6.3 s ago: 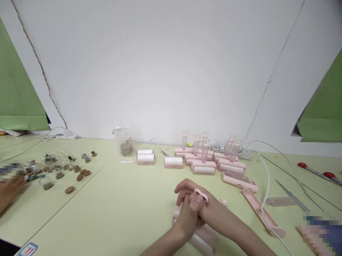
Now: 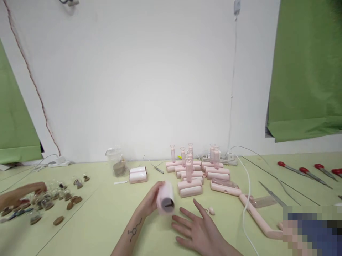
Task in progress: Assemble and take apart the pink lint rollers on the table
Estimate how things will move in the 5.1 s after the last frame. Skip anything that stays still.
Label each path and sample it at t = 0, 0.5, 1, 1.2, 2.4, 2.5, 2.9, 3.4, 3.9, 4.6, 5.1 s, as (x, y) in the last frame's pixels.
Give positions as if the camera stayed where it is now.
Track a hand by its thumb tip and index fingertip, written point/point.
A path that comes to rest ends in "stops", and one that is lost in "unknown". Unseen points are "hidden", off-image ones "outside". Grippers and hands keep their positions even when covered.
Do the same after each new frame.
white adhesive roll: (167, 198) (193, 225) (197, 223) (197, 221) (172, 197) (179, 204) (182, 212) (180, 217) (176, 223) (171, 217) (174, 220)
translucent pink roller cover: (161, 202) (173, 217) (163, 198) stops
pink roller frame: (256, 215) (256, 215) (256, 215) (256, 215) (256, 215) (256, 215) (256, 215) (256, 215) (256, 215) (246, 206) (184, 223)
round pink end cap: hidden (179, 235) (186, 233) (186, 233) (193, 208) (198, 200) (190, 206) (182, 229) (177, 238) (170, 234) (176, 240)
left hand: (164, 182)/(166, 188) (175, 190)/(175, 202) (154, 196)/(151, 185) (178, 207)/(177, 201) (163, 191)/(166, 190) (169, 198)/(172, 197) (175, 205)/(183, 206) (176, 205)/(181, 213) (175, 206)/(179, 212) (174, 202)/(174, 207) (174, 203)/(175, 201)
right hand: (193, 199)/(179, 207) (189, 209)/(181, 215) (195, 206)/(182, 208) (195, 205)/(184, 207) (193, 208)/(191, 194) (199, 206)/(198, 191) (193, 222)/(185, 203) (185, 255)/(171, 245) (194, 227)/(182, 221) (233, 192)/(234, 187) (181, 202)/(180, 207)

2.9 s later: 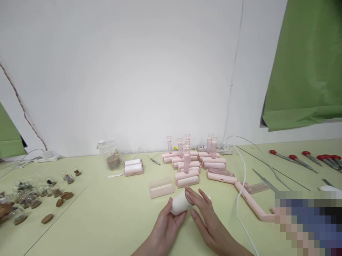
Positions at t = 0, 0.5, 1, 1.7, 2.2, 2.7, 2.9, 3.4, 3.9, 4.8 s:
white adhesive roll: (181, 203) (179, 209) (174, 214) (168, 210) (171, 212) (175, 222) (173, 214) (174, 225) (172, 209) (179, 215)
translucent pink roller cover: (161, 188) (161, 188) (161, 188) (161, 188) (161, 188) (161, 188) (161, 188) (161, 188) (161, 188) (186, 223)
pink roller frame: (250, 201) (250, 201) (250, 201) (245, 194) (184, 215) (187, 228) (173, 235) (172, 241) (183, 207) (180, 202)
round pink end cap: (190, 198) (181, 221) (175, 228) (168, 225) (175, 230) hidden hidden hidden hidden hidden
left hand: (173, 197)/(181, 197) (175, 196)/(179, 205) (173, 198)/(177, 203) (172, 194)/(172, 198) (172, 194)/(173, 192) (189, 218)/(182, 195) (184, 228)/(181, 200) (179, 249)/(182, 220) (182, 221)/(183, 202) (175, 231)/(177, 201)
right hand: (192, 213)/(185, 195) (186, 246)/(171, 238) (194, 219)/(181, 213) (231, 181)/(231, 176) (180, 194)/(178, 198) (185, 198)/(181, 195) (188, 212)/(187, 215) (189, 228)/(182, 229) (184, 215)/(180, 209) (178, 204)/(174, 196)

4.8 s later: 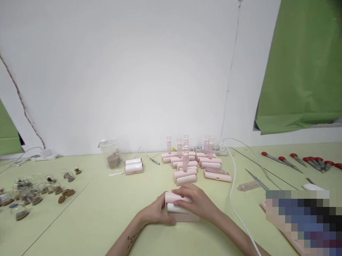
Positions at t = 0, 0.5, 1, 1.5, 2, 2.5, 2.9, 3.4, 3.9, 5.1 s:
white adhesive roll: (178, 208) (182, 214) (181, 216) (183, 215) (183, 216) (183, 216) (182, 219) (183, 219) (184, 218) (185, 221)
translucent pink roller cover: (184, 217) (183, 219) (182, 220) (185, 220) (184, 221) (184, 221) (183, 223) (183, 224) (183, 223) (185, 226)
pink roller frame: (179, 198) (182, 205) (182, 206) (183, 206) (183, 207) (183, 207) (182, 208) (182, 209) (185, 210) (183, 211)
translucent pink handle: (215, 171) (212, 169) (210, 167) (183, 189) (182, 192) (183, 193) (181, 194) (181, 195) (181, 188) (180, 193)
pink heart-loop handle cap: (203, 196) (203, 196) (203, 196) hidden hidden hidden hidden (202, 198) (182, 173) (181, 182)
left hand: (174, 225)/(176, 198) (173, 225)/(175, 201) (175, 208)/(181, 200) (175, 223)/(178, 202) (176, 222)/(177, 204) (176, 221)/(178, 204) (173, 222)/(177, 202) (181, 202)/(174, 170) (194, 190)/(185, 196) (179, 181)/(183, 190)
right hand: (177, 199)/(174, 192) (200, 172)/(197, 171) (208, 162)/(208, 160) (191, 180)/(188, 176) (181, 191)/(183, 185) (183, 195)/(185, 189) (182, 200)/(178, 198) (202, 199)/(195, 191) (182, 175)/(178, 175) (180, 184)/(171, 180)

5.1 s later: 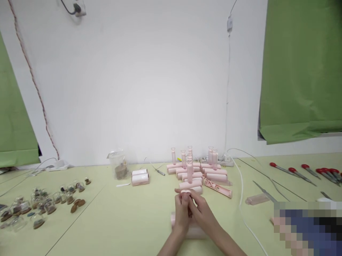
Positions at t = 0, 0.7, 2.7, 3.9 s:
white adhesive roll: (191, 230) (188, 230) (183, 241) hidden
translucent pink roller cover: (191, 235) (187, 237) (179, 243) hidden
pink roller frame: (189, 221) (187, 218) (191, 236) hidden
translucent pink handle: (186, 203) (186, 202) (187, 223) hidden
pink heart-loop handle cap: (186, 192) (185, 189) (186, 205) hidden
left hand: (184, 191)/(188, 201) (190, 198)/(193, 198) unknown
right hand: (185, 193)/(176, 190) (187, 188)/(180, 185) (190, 219)/(180, 212) unknown

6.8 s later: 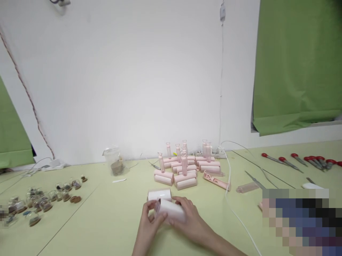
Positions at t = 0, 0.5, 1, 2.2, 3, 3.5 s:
white adhesive roll: (172, 210) (186, 197) (196, 193) (202, 182) (190, 194) (190, 192)
translucent pink roller cover: (171, 216) (183, 197) (176, 180) (187, 208) stops
round pink end cap: hidden hidden (188, 190) (194, 183) (186, 205) hidden
left hand: (166, 211)/(158, 202) (188, 179)/(179, 182) (170, 166)/(169, 169) (191, 195)/(191, 193) (180, 184)/(185, 177) (184, 190)/(184, 178)
right hand: (172, 218)/(172, 199) (189, 185)/(177, 191) (192, 185)/(191, 187) (193, 180)/(195, 181) (187, 205)/(184, 199) (187, 195)/(183, 191)

